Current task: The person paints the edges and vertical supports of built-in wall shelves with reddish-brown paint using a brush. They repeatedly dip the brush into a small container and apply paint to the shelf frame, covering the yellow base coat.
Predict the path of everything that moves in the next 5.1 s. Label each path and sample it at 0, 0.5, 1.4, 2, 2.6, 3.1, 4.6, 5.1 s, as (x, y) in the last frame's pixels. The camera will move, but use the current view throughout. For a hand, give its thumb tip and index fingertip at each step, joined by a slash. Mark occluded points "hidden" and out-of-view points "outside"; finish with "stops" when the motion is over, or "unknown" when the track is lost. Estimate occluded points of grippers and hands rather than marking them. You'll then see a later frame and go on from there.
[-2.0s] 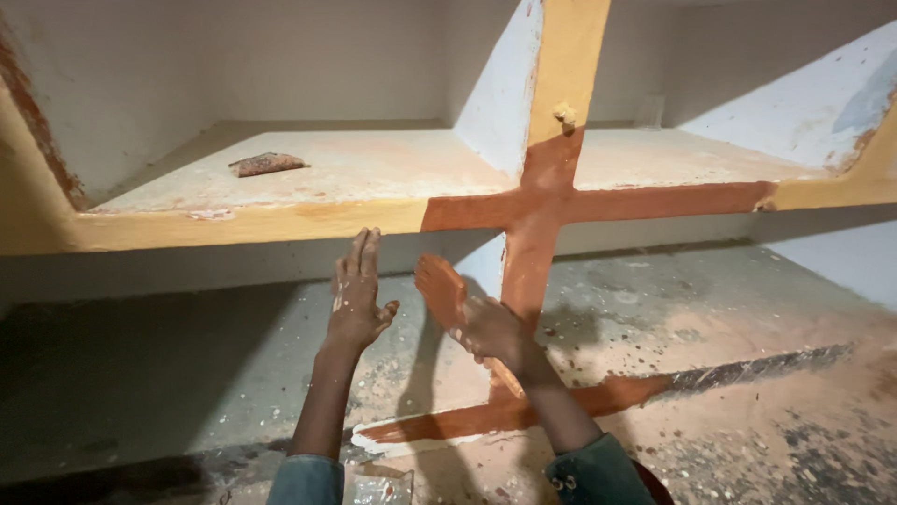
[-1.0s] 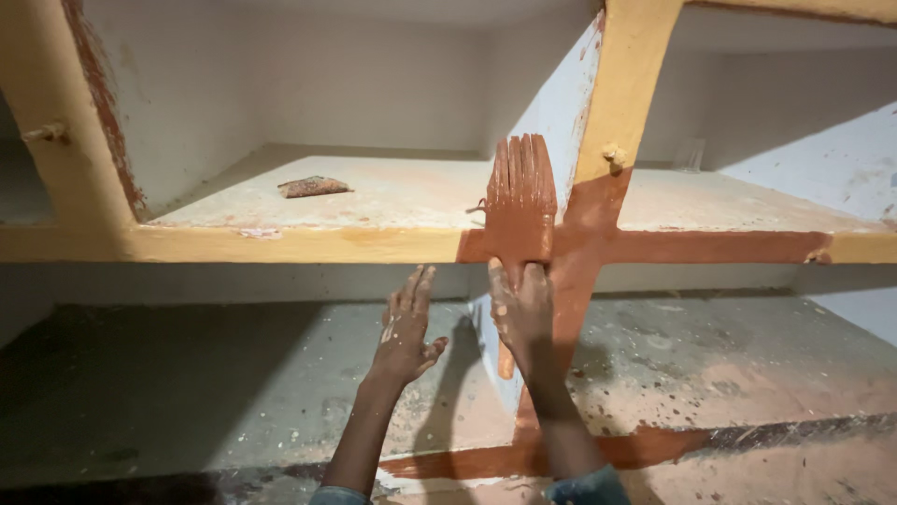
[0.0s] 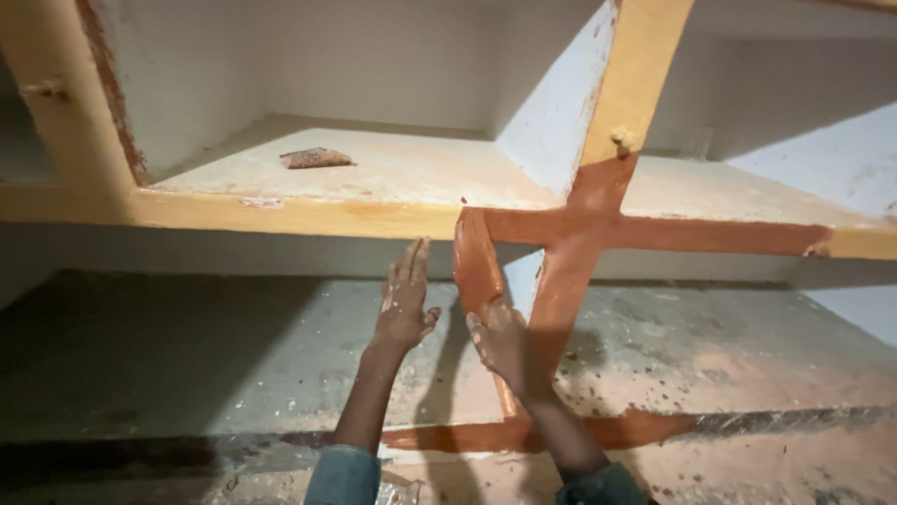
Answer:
wide paintbrush coated in reddish-brown paint: (484, 288) (500, 295) (637, 262) (564, 380) (525, 420) (462, 365) (488, 311) (505, 261)
left hand: (437, 314)/(426, 240) (441, 318)/(425, 243) (459, 330)/(455, 256) (531, 362)/(535, 290) (524, 369)/(528, 296) (407, 279)/(383, 208) (411, 308)/(402, 247) (411, 307)/(400, 245)
right hand: (474, 318)/(485, 326) (497, 319)/(510, 327) (614, 269)/(608, 280) (563, 391)/(572, 380) (517, 424)/(518, 406) (482, 393)/(483, 369) (487, 331)/(503, 344) (502, 299)/(508, 293)

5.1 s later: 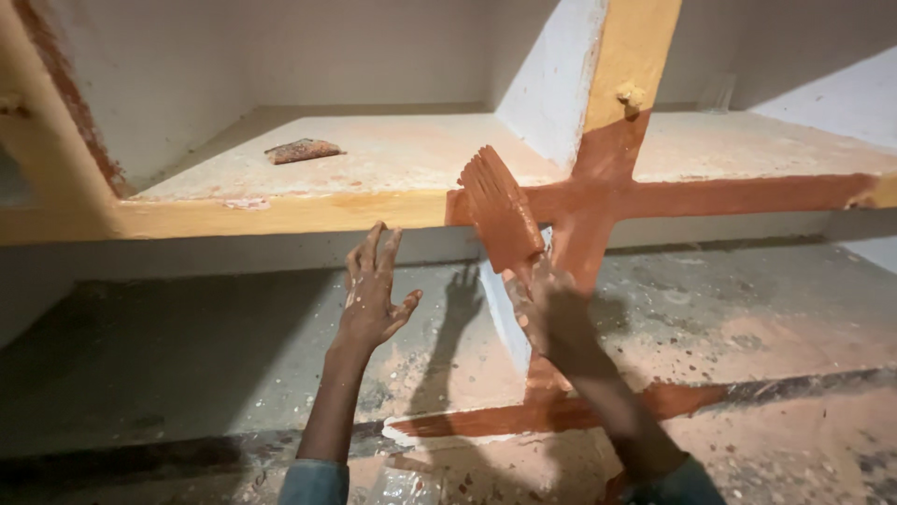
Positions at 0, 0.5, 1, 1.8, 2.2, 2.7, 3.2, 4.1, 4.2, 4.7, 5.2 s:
wide paintbrush coated in reddish-brown paint: (512, 241) (459, 318) (510, 429) (463, 459) (412, 469) (550, 476) outside (420, 494) (421, 492) (510, 481) (398, 476)
left hand: (413, 296)/(396, 231) (404, 279)/(385, 214) (385, 395)/(424, 361) (351, 481)/(335, 409) (347, 502)/(333, 429) (389, 497)/(383, 429) (391, 454)/(371, 422) (387, 451)/(373, 415) (385, 453)/(371, 418) (377, 461)/(363, 425) (347, 448)/(327, 422)
right hand: (511, 284)/(517, 276) (474, 353)/(473, 338) (524, 456)/(529, 433) (457, 479)/(450, 483) (413, 487)/(412, 494) (525, 477)/(522, 484) (489, 482)/(486, 488) outside (431, 495)/(428, 502) (504, 484)/(492, 500) (401, 492)/outside

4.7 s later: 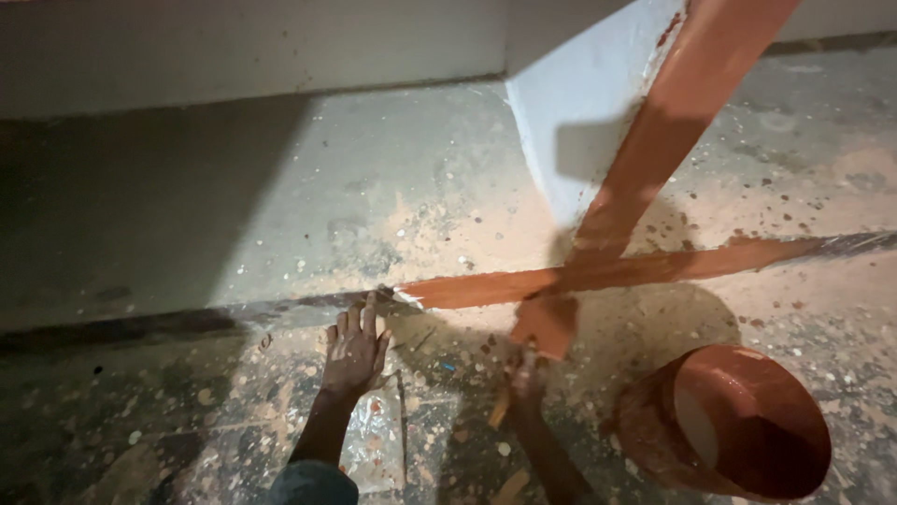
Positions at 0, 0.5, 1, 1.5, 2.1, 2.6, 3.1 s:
wide paintbrush coated in reddish-brown paint: (537, 341) (414, 347) (434, 342) (544, 334) (404, 372) (497, 354) (380, 379)
left hand: (388, 333)/(367, 294) (350, 323)/(323, 294) (360, 316)/(331, 286) (377, 329)/(348, 306) (379, 318)/(360, 302) (368, 315)/(352, 298) (357, 328)/(344, 312)
right hand: (531, 345)/(516, 358) (419, 364)/(421, 379) (434, 354)/(434, 373) (524, 338)/(519, 339) (393, 375)/(393, 384) (477, 366)/(476, 366) (371, 388)/(366, 390)

